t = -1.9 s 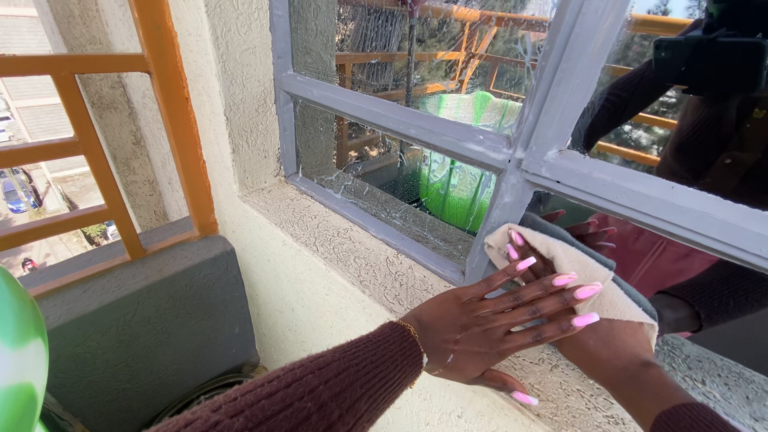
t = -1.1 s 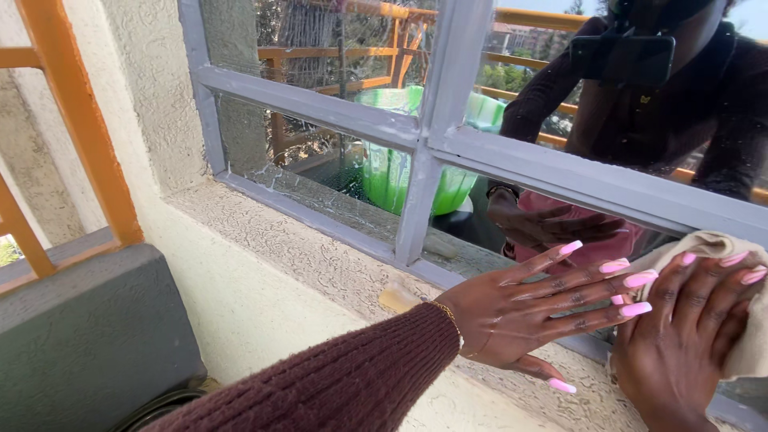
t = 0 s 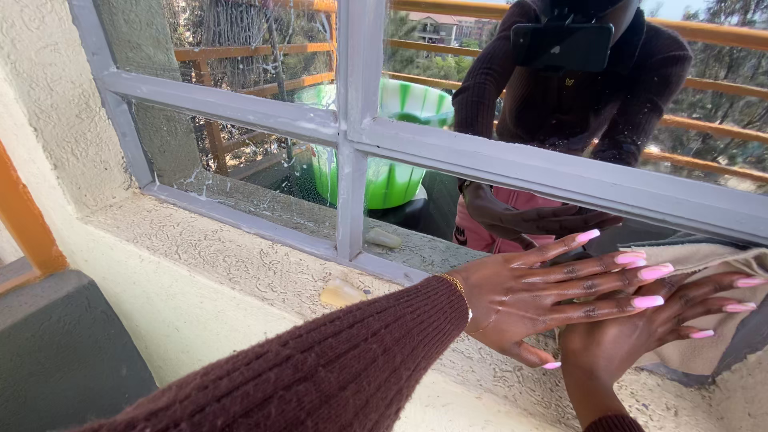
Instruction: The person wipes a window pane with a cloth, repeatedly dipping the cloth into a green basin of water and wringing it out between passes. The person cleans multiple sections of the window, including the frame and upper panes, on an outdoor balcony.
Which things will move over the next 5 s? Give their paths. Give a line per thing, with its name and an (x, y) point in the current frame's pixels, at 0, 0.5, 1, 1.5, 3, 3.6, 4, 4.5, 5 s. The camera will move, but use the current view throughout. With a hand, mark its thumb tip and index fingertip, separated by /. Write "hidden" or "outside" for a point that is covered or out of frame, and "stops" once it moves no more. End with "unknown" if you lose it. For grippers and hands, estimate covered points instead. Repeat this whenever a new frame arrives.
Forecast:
beige cleaning cloth: (698, 300) (687, 336) (583, 324) (415, 300) outside hidden hidden hidden hidden
left hand: (545, 386)/(635, 311) (487, 328)/(579, 290) (451, 333)/(533, 258) (412, 310)/(462, 216) unknown
right hand: (603, 264)/(713, 280) (674, 309)/(680, 318) (581, 294)/(571, 289) (489, 252)/(471, 241) unknown

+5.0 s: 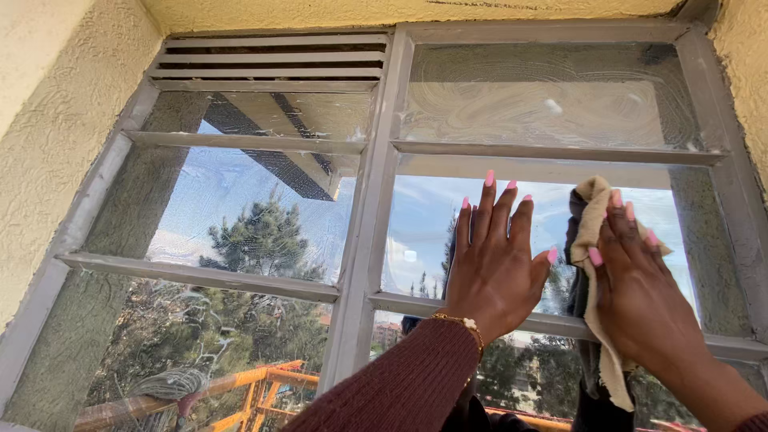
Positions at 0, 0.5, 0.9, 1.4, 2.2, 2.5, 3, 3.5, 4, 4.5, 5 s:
beige cleaning cloth: (602, 252) (714, 232) (597, 215) (635, 211) (656, 188) (541, 182) (539, 236) (549, 168) (471, 204) (519, 197) (474, 177)
left hand: (552, 253)/(523, 197) (639, 302)/(600, 206) (609, 340)/(594, 218) (608, 335)/(616, 215) (548, 316)/(536, 200) (546, 318)/(507, 188) (496, 320)/(468, 196) (491, 317)/(464, 196) (485, 319)/(446, 193) (480, 316)/(441, 193) (491, 317)/(441, 190)
right hand: (594, 258)/(605, 215) (693, 239)/(680, 196) (597, 237)/(576, 197) (610, 235)/(614, 184) (604, 180)/(631, 152) (499, 216)/(502, 167) (558, 271)/(518, 245) (538, 198)/(513, 163) (452, 241)/(433, 215) (501, 231)/(470, 203) (462, 197)/(435, 158)

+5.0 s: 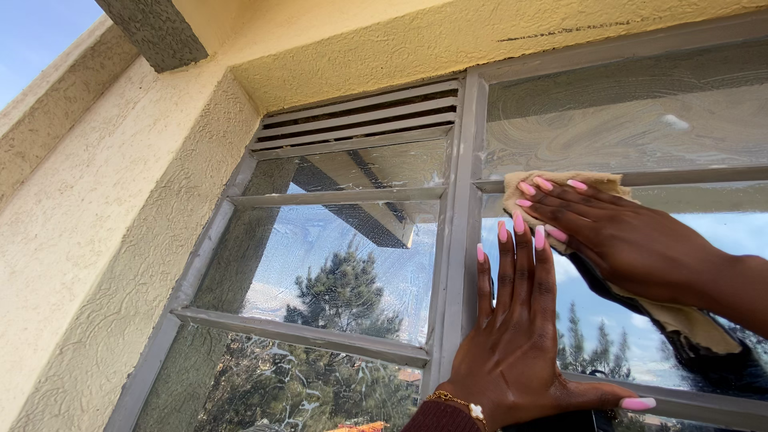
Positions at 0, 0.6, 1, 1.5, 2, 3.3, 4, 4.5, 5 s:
beige cleaning cloth: (576, 216) (531, 267) (555, 327) (593, 340) (623, 352) outside outside outside outside
left hand: (624, 409)/(536, 238) outside/(531, 258) outside/(569, 308) outside/(561, 314) outside/(603, 345) outside (734, 403)/(735, 264) (667, 256)/(623, 163) (676, 219)/(609, 137)
right hand: (561, 241)/(522, 196) (515, 341)/(493, 293) (551, 398)/(535, 382) (570, 392)/(553, 365) (592, 405)/(586, 362) outside outside outside (734, 133)/(721, 119)

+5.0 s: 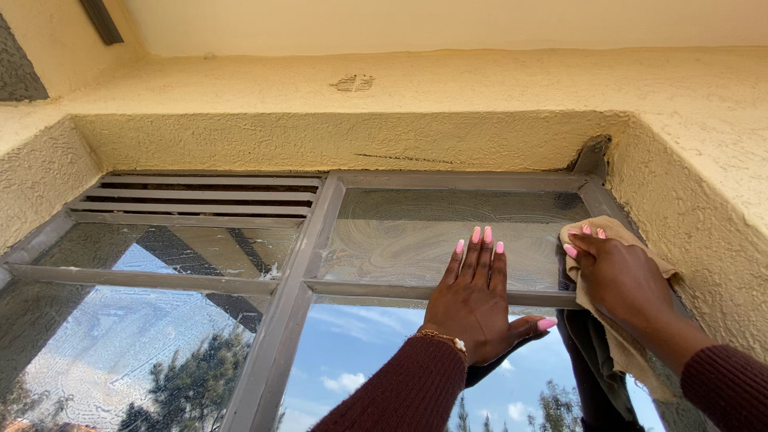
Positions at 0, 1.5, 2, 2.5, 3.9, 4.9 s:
beige cleaning cloth: (612, 270) (587, 283) (642, 256) (527, 229) (494, 216) (493, 215)
left hand: (554, 320)/(497, 239) (548, 342)/(512, 251) (503, 327)/(465, 233) (486, 325)/(433, 233) (449, 314)/(397, 234) (467, 320)/(402, 221)
right hand: (584, 252)/(573, 241) (549, 278)/(569, 263) (604, 235)/(616, 214) (485, 217)/(489, 197) (467, 215)/(451, 189) (465, 220)/(451, 207)

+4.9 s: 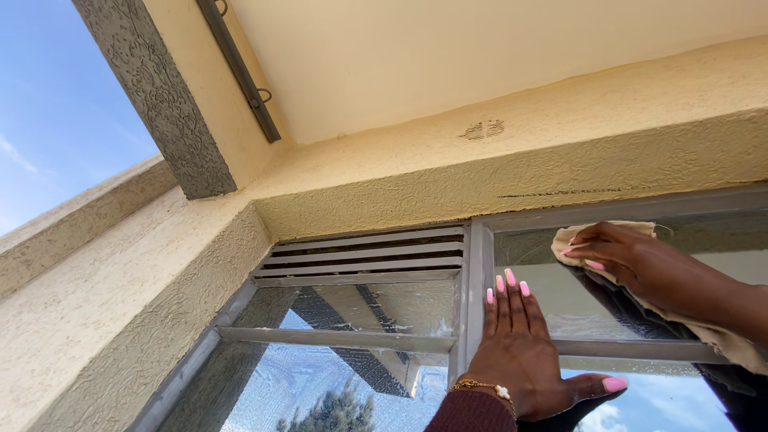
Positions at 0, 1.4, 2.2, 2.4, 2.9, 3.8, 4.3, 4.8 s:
beige cleaning cloth: (618, 258) (685, 370) (745, 368) (763, 367) outside outside outside outside
left hand: (619, 384)/(524, 282) (677, 415)/(574, 304) (721, 388)/(634, 318) (728, 379)/(642, 310) outside/(693, 306) outside (739, 297)/(719, 292) outside/(762, 278)
right hand: (585, 267)/(564, 254) (608, 369)/(571, 335) (680, 342)/(673, 329) (690, 331)/(682, 320) (748, 329)/(738, 323) outside outside outside

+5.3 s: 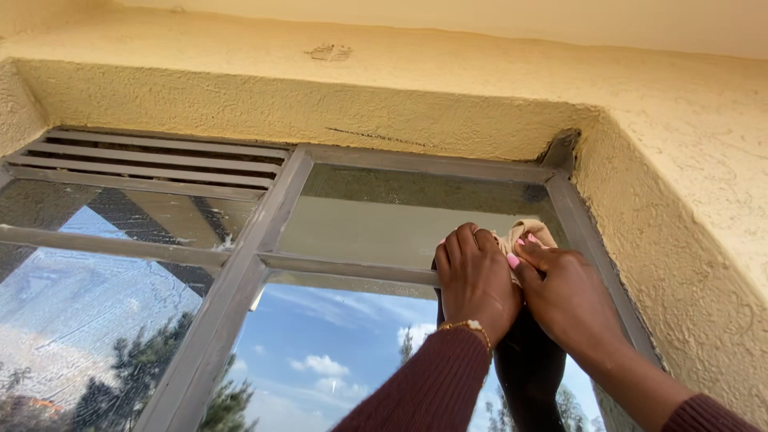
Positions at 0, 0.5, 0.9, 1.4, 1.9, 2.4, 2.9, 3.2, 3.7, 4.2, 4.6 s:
beige cleaning cloth: (524, 246) (504, 227) (486, 203) (480, 221) (503, 201) (488, 198) (546, 236) (563, 288) (515, 281) (510, 253) (458, 226)
left hand: (505, 271)/(480, 238) (518, 295)/(471, 233) (514, 318)/(461, 222) (516, 318)/(454, 196) (524, 319)/(459, 203) (530, 318)/(468, 204) (524, 313)/(476, 211) (523, 315)/(476, 214) (518, 329)/(464, 212) (504, 319)/(450, 206) (487, 311)/(428, 197)
right hand: (517, 263)/(520, 243) (513, 244)/(510, 221) (489, 215)/(498, 194) (494, 246)/(484, 215) (514, 222)/(514, 198) (513, 218)/(493, 186) (566, 231)/(541, 224) (564, 287)/(562, 284) (483, 262)/(494, 283) (511, 262)/(517, 256) (452, 260)/(449, 248)

